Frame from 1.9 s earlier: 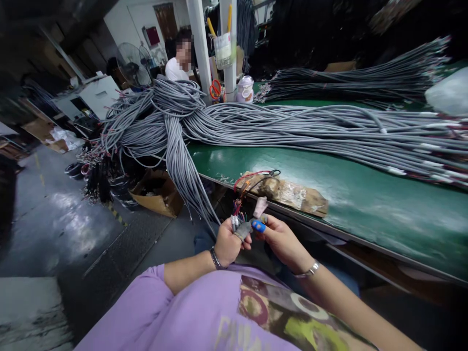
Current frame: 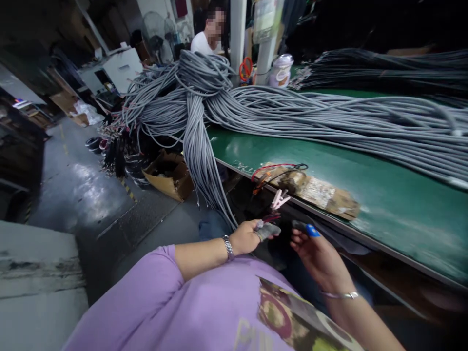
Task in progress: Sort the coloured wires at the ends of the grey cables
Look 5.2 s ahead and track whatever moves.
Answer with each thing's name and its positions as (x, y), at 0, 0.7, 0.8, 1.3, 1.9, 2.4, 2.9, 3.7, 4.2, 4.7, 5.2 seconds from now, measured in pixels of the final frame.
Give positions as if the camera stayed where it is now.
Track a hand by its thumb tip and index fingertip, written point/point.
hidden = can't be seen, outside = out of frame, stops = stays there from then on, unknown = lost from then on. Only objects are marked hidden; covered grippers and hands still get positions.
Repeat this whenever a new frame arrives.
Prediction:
grey cables with coloured wire ends: (263, 228) (261, 240) (257, 236) (254, 226) (245, 219) (250, 224) (247, 219) (253, 226) (255, 223) (252, 222) (246, 218)
left hand: (276, 229)/(280, 236) (280, 257)/(272, 256) (273, 250)/(273, 251) (269, 235)/(276, 229) (263, 221)/(260, 226) (271, 237)/(257, 238) (267, 223)/(260, 229) (273, 234)/(264, 243) (274, 237)/(261, 243) (273, 232)/(262, 239) (268, 222)/(258, 229)
right hand: (306, 225)/(298, 228) (270, 242)/(267, 241) (274, 234)/(269, 231) (266, 236)/(260, 234) (261, 232)/(262, 236) (260, 225)/(261, 230) (268, 219)/(269, 225) (289, 213)/(288, 222) (265, 222)/(268, 229) (269, 220)/(271, 228) (271, 220)/(274, 228)

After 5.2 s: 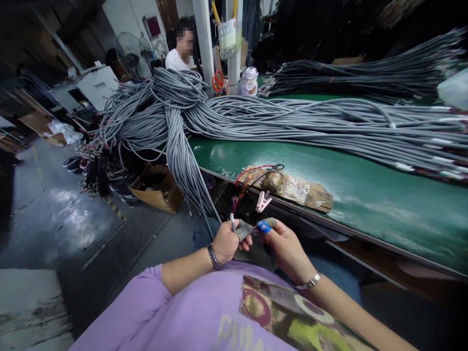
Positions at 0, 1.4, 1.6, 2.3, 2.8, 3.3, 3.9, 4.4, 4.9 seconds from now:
grey cables with coloured wire ends: (235, 224) (242, 214) (242, 215) (239, 216) (239, 221) (250, 229) (239, 222) (238, 223) (235, 219)
left hand: (255, 226)/(248, 234) (265, 218)/(260, 225) (265, 219)/(260, 227) (260, 216)/(255, 226) (261, 222)/(254, 233) (271, 242)/(260, 248) (259, 224)/(255, 235) (260, 225)/(256, 234) (255, 220)/(252, 230)
right hand: (258, 223)/(262, 231) (271, 190)/(259, 199) (274, 191)/(259, 200) (269, 192)/(257, 202) (278, 199)/(256, 210) (252, 232)/(255, 232) (265, 230)/(261, 226) (255, 219)/(261, 226) (254, 219)/(252, 221)

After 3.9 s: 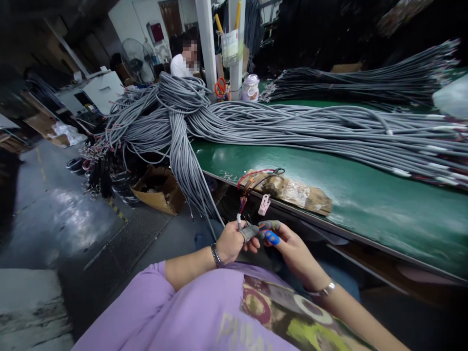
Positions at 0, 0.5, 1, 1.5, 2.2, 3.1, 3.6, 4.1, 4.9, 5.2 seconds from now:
grey cables with coloured wire ends: (241, 224) (240, 225) (237, 221) (239, 222) (237, 224) (238, 224) (237, 223) (238, 214) (242, 220) (240, 219)
left hand: (260, 226)/(256, 236) (261, 227)/(257, 236) (256, 222)/(253, 232) (258, 224)/(255, 234) (256, 225)/(256, 236) (257, 226)/(254, 235) (255, 223)/(250, 231) (258, 216)/(255, 225) (262, 223)/(258, 233) (260, 219)/(258, 227)
right hand: (266, 232)/(262, 228) (257, 221)/(263, 228) (255, 221)/(254, 223) (255, 219)/(258, 225) (255, 221)/(256, 229) (259, 219)/(260, 227) (274, 214)/(260, 225) (266, 201)/(262, 214) (274, 193)/(260, 204) (274, 196)/(260, 204)

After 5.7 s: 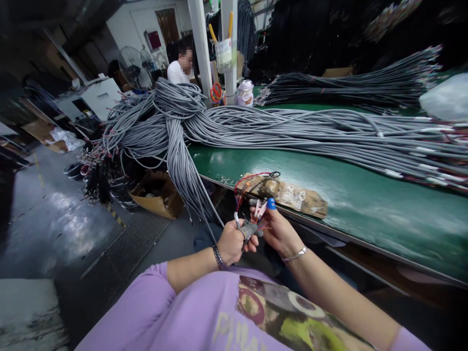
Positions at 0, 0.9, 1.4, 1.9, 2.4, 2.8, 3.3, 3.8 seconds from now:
grey cables with coloured wire ends: (239, 223) (239, 230) (236, 222) (239, 220) (238, 225) (238, 222) (239, 224) (248, 234)
left hand: (258, 223)/(255, 232) (258, 231)/(252, 242) (255, 223)/(251, 232) (260, 221)/(257, 233) (258, 226)/(252, 236) (259, 222)/(253, 231) (258, 223)/(252, 234) (268, 245)/(260, 250)
right hand: (267, 197)/(256, 206) (253, 228)/(256, 233) (271, 203)/(257, 214) (269, 197)/(254, 210) (270, 198)/(257, 208) (270, 202)/(257, 212) (273, 200)/(256, 209) (253, 229)/(253, 234)

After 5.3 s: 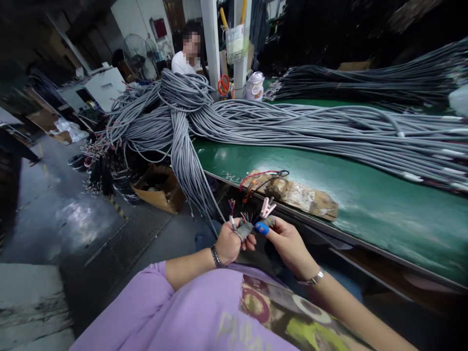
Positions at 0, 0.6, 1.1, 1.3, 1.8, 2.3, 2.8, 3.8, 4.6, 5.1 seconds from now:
grey cables with coloured wire ends: (235, 223) (242, 220) (245, 220) (245, 221) (240, 221) (245, 219) (242, 221) stops
left hand: (253, 222)/(250, 231) (265, 223)/(261, 232) (267, 224)/(262, 233) (266, 224)/(261, 234) (261, 224)/(257, 234) (265, 224)/(262, 232) (263, 225)/(260, 234) (259, 223)/(257, 232) (263, 222)/(261, 230) (260, 225)/(258, 234)
right hand: (257, 228)/(263, 232) (277, 201)/(263, 215) (276, 197)/(262, 207) (280, 197)/(262, 209) (275, 198)/(263, 208) (273, 196)/(262, 206) (277, 199)/(264, 208) (272, 199)/(262, 205) (274, 197)/(262, 204) (282, 198)/(264, 207)

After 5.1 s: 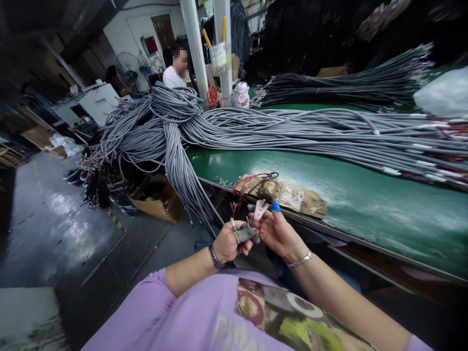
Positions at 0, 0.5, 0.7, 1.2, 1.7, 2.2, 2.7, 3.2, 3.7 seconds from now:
grey cables with coloured wire ends: (235, 225) (237, 226) (236, 227) (239, 227) (246, 237) (238, 230) stops
left hand: (253, 228)/(253, 237) (254, 225)/(252, 234) (253, 223)/(251, 233) (256, 227)/(253, 235) (268, 246)/(256, 248) (256, 232)/(251, 239) (256, 233)/(251, 240) (259, 239)/(256, 248) (259, 235)/(251, 244)
right hand: (273, 200)/(257, 210) (263, 201)/(256, 211) (264, 201)/(256, 208) (269, 201)/(256, 211) (254, 235)/(255, 238) (256, 232)/(254, 231) (256, 227)/(255, 230) (252, 230)/(254, 235) (254, 231)/(256, 234)

